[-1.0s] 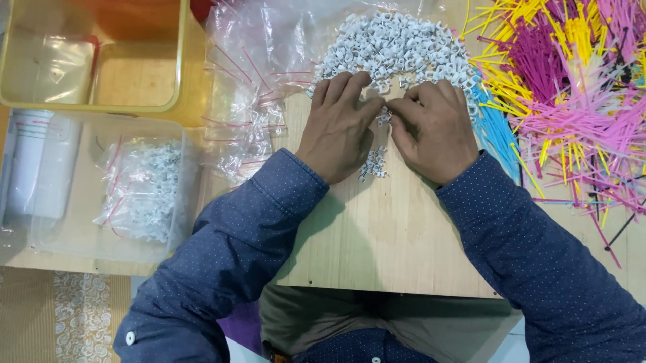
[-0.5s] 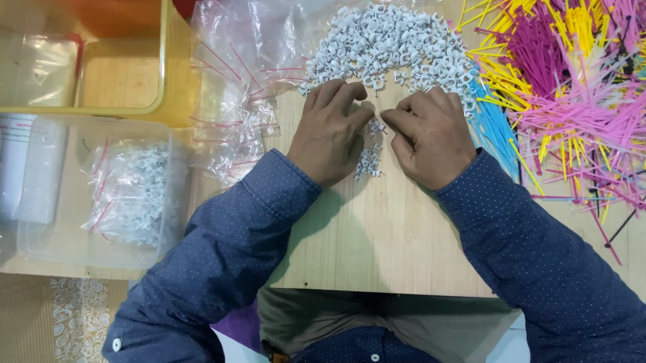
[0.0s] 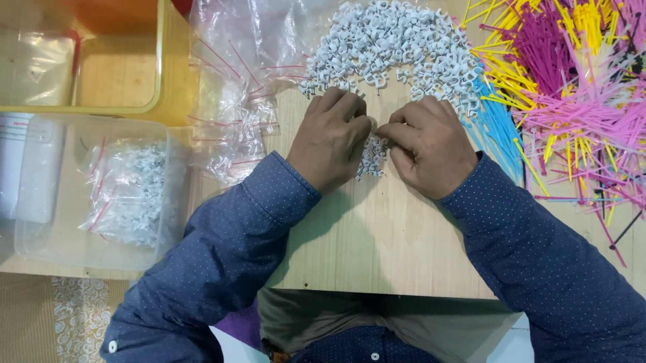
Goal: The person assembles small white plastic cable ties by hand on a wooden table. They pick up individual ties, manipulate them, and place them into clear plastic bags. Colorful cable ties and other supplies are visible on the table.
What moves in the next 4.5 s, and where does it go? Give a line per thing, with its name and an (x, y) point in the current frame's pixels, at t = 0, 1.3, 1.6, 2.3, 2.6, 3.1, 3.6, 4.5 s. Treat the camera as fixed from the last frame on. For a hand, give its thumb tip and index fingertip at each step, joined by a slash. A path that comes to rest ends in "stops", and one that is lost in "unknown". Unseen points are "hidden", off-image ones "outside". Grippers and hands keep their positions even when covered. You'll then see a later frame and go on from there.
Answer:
left hand: (362, 130)/(363, 137) (358, 142)/(366, 137) (356, 142)/(365, 138) (356, 145)/(365, 140) (358, 144)/(366, 139) (358, 138)/(369, 134) (348, 132)/(362, 118) (356, 160)/(363, 123)
right hand: (393, 135)/(383, 135) (407, 107)/(404, 79) (395, 103)/(394, 75) (409, 102)/(401, 90) (410, 95)/(396, 61) (399, 110)/(386, 95) (389, 131)/(379, 124) (375, 173)/(381, 131)

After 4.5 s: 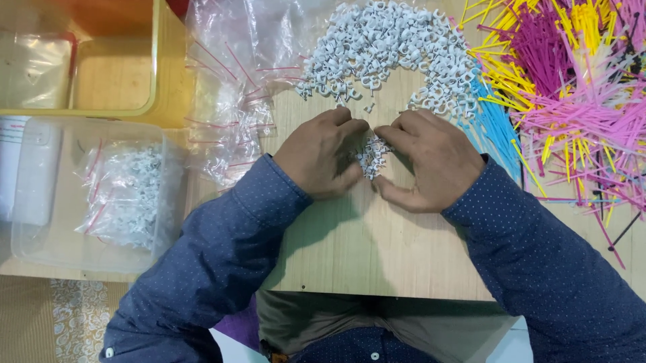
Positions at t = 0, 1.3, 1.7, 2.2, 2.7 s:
white cable clip: (368, 108) (368, 108) (374, 106) (379, 128) (376, 146)
left hand: (355, 161)/(362, 124) (361, 157)/(368, 133) (341, 120)/(359, 94) (342, 117)/(352, 111) (306, 85)/(307, 56)
right hand: (374, 174)/(380, 132) (381, 165)/(375, 148) (395, 125)/(376, 105) (396, 124)/(376, 115) (387, 134)/(370, 127)

